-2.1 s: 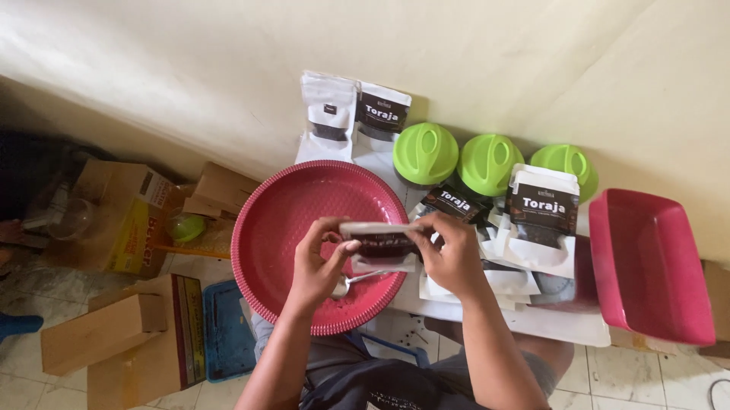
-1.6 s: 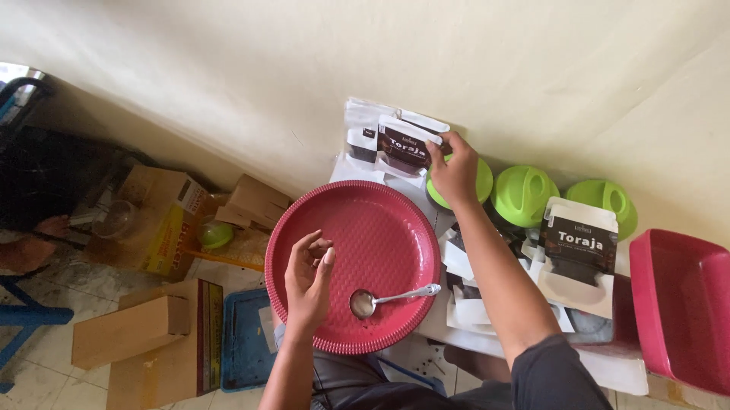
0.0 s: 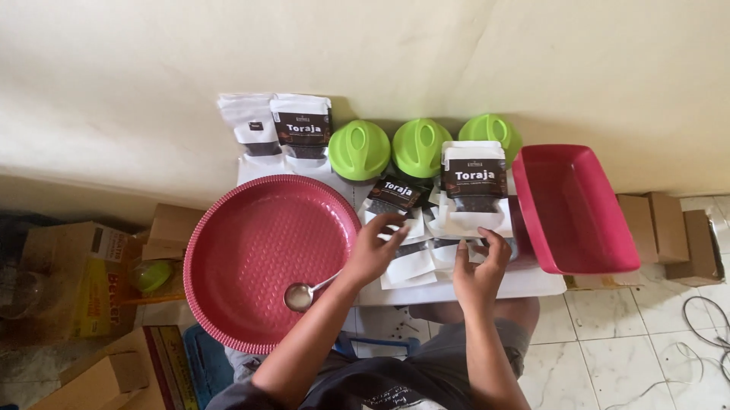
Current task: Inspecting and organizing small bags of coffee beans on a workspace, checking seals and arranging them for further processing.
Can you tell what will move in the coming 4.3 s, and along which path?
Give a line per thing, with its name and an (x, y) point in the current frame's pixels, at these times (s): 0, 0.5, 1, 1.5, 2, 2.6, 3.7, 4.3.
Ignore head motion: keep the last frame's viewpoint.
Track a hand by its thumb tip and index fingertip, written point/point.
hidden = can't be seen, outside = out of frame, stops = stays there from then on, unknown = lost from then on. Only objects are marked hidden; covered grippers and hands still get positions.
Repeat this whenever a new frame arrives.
black and white Toraja coffee pouch: (474, 189) (476, 189) (402, 189) (308, 251) (305, 248) (319, 254) (342, 256) (357, 262)
left hand: (411, 227)/(405, 217) (459, 214)/(441, 200) (397, 239)/(380, 191) (302, 267)/(302, 254) (267, 268)/(228, 241) (322, 247)/(313, 245) (355, 260)/(347, 255) (355, 262)/(354, 265)
right hand: (463, 244)/(477, 231) (471, 243)/(494, 230) (432, 251)/(424, 241) (330, 239)/(326, 216) (323, 247)/(319, 256) (330, 250)/(328, 250) (355, 248)/(355, 255) (362, 254)/(361, 255)

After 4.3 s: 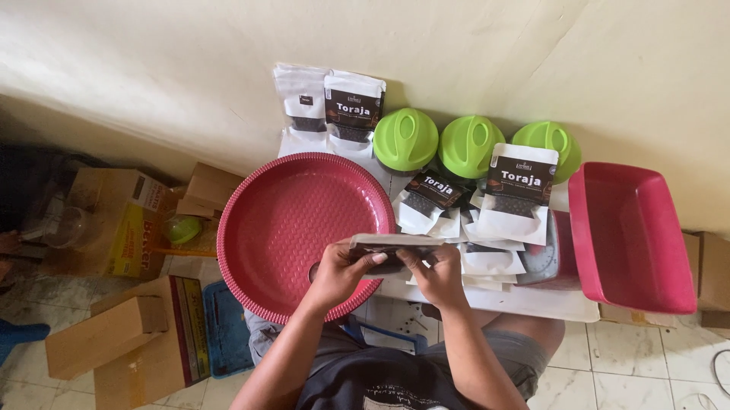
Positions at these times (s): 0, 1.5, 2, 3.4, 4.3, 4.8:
black and white Toraja coffee pouch: (394, 254) (396, 274) (397, 264) (400, 271) (394, 272) (404, 266)
left hand: (393, 253)/(391, 256) (395, 254)/(395, 259) (386, 250)/(381, 252) (391, 260)/(383, 262) (396, 255)/(387, 260) (382, 258)/(369, 258)
right hand: (399, 246)/(398, 247) (397, 250)/(395, 255) (412, 246)/(410, 252) (409, 256)/(410, 262) (394, 256)/(395, 260) (432, 244)/(432, 251)

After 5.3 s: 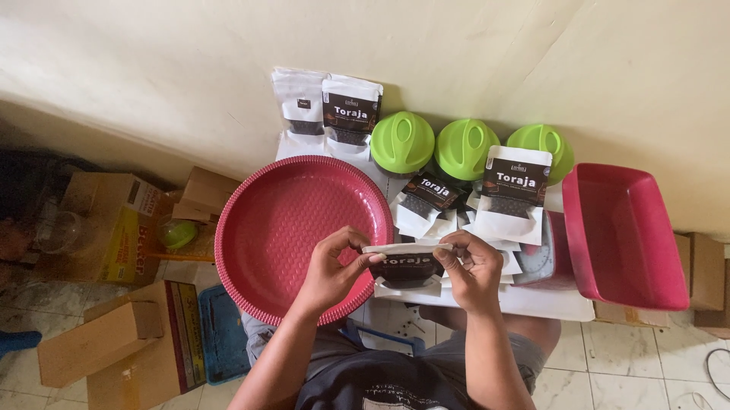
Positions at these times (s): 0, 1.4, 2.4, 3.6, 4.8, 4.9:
left hand: (381, 257)/(369, 258) (394, 260)/(389, 264) (380, 257)/(367, 261) (386, 260)/(370, 261) (406, 273)/(395, 272) (403, 270)/(394, 270)
right hand: (438, 246)/(440, 250) (392, 260)/(394, 264) (437, 252)/(438, 257) (434, 250)/(436, 258) (400, 262)/(403, 269) (399, 261)/(402, 267)

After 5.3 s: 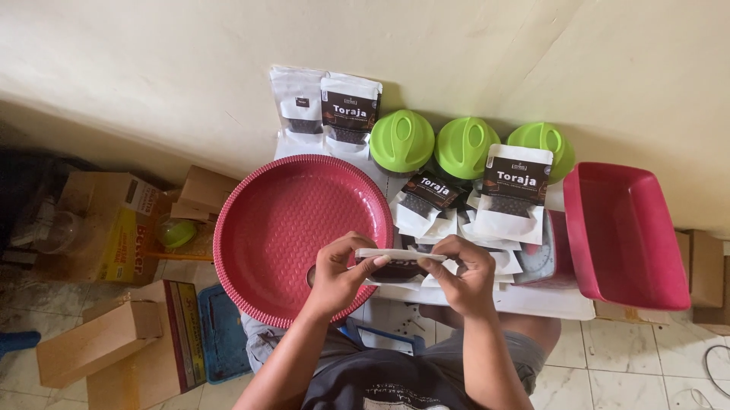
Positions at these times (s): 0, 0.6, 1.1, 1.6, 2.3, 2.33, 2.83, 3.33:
black and white Toraja coffee pouch: (398, 266) (401, 264) (406, 280) (396, 268) (399, 265) (399, 266) (405, 277) (393, 266)
left hand: (388, 259)/(379, 260) (379, 254)/(369, 258) (401, 274)/(391, 271) (389, 264)/(377, 264) (380, 257)/(367, 259) (379, 256)/(366, 259) (398, 270)/(387, 266) (387, 258)/(379, 259)
right hand: (421, 257)/(430, 261) (435, 253)/(435, 259) (403, 265)/(408, 270) (415, 260)/(423, 264) (429, 258)/(437, 263) (430, 257)/(437, 262) (404, 262)/(409, 269) (412, 261)/(418, 264)

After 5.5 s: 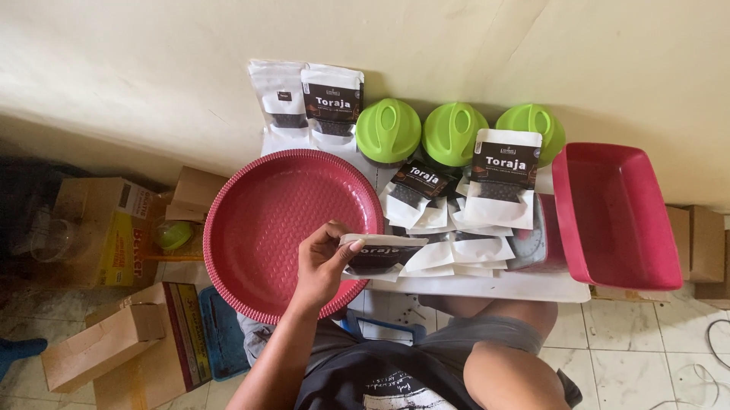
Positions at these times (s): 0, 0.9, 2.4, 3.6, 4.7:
black and white Toraja coffee pouch: (380, 255) (384, 266) (386, 273) (388, 262) (386, 263)
left hand: (364, 244)/(354, 247) (382, 257)/(375, 257) (388, 264)/(377, 265) (362, 252)/(352, 253) (369, 259)/(357, 260)

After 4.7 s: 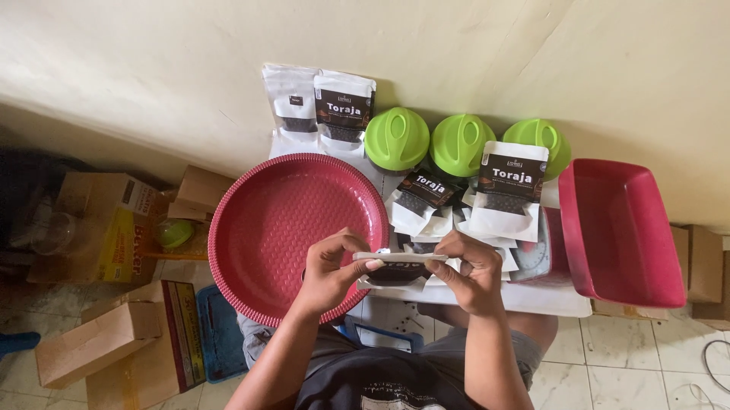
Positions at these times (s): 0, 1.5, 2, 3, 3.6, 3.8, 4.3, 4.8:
black and white Toraja coffee pouch: (397, 268) (399, 267) (384, 262) (294, 115) (295, 116) stops
left hand: (380, 263)/(368, 264) (385, 265)/(373, 262) (360, 261)/(350, 263) (231, 233)/(226, 220) (220, 241)/(214, 230) (229, 240)/(223, 229) (331, 230)/(331, 222) (472, 206)/(457, 193)
right hand: (427, 259)/(433, 264) (420, 258)/(425, 262) (417, 251)/(420, 256) (317, 124)/(326, 132) (321, 120)/(317, 123) (321, 125)/(325, 114) (440, 209)/(436, 203) (493, 252)/(516, 239)

